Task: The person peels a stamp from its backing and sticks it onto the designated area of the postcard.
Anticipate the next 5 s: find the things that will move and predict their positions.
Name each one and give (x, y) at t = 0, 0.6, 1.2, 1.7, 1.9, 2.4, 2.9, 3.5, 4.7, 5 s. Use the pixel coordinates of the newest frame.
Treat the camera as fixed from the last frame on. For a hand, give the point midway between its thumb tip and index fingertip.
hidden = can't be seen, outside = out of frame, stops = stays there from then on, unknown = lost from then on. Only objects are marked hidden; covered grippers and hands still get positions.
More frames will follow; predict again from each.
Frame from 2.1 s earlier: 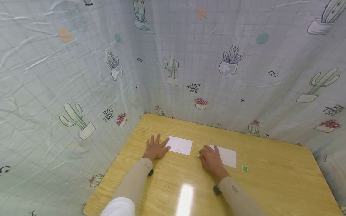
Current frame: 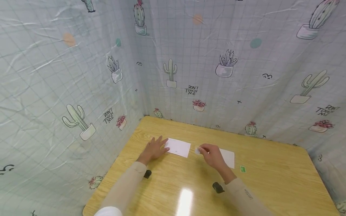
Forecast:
small green stamp with white border: (198, 151) (194, 149) (192, 146) (190, 146) stops
left hand: (167, 144) (172, 142) (183, 141) (188, 145) stops
right hand: (197, 150) (193, 148) (192, 145) (190, 145) stops

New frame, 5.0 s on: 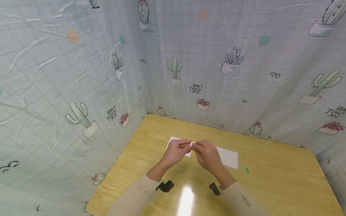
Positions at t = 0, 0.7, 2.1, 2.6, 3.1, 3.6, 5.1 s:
small green stamp with white border: (192, 144) (192, 145) (193, 144) (192, 144) (192, 144) (192, 144) (186, 138)
left hand: (191, 144) (192, 145) (191, 145) (192, 144) (191, 144) (191, 145) (185, 138)
right hand: (192, 147) (191, 149) (192, 147) (191, 147) (192, 146) (195, 146) (201, 154)

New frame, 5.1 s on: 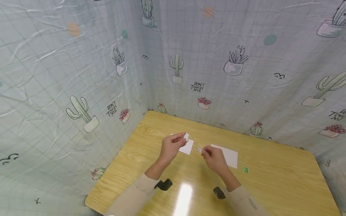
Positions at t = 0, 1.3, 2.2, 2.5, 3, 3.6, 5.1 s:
small green stamp with white border: (187, 137) (186, 137) (191, 141) (192, 142) (193, 144) (191, 146) (196, 148)
small white stamp backing paper: (200, 150) (196, 168) stops
left hand: (185, 137) (185, 137) (189, 140) (190, 141) (193, 146) (190, 147) (180, 140)
right hand: (201, 153) (202, 159) (192, 144) (192, 144) (194, 146) (192, 145) (196, 148)

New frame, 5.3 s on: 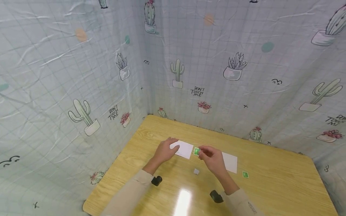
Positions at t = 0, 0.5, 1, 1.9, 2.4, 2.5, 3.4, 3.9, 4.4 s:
small green stamp with white border: (197, 152) (198, 153) (198, 153) (196, 150) (195, 148) (194, 148) (193, 146) stops
left hand: (178, 143) (173, 144) (170, 144) stops
right hand: (197, 151) (198, 152) (199, 153) (197, 150) (195, 148) (195, 148) (194, 146) stops

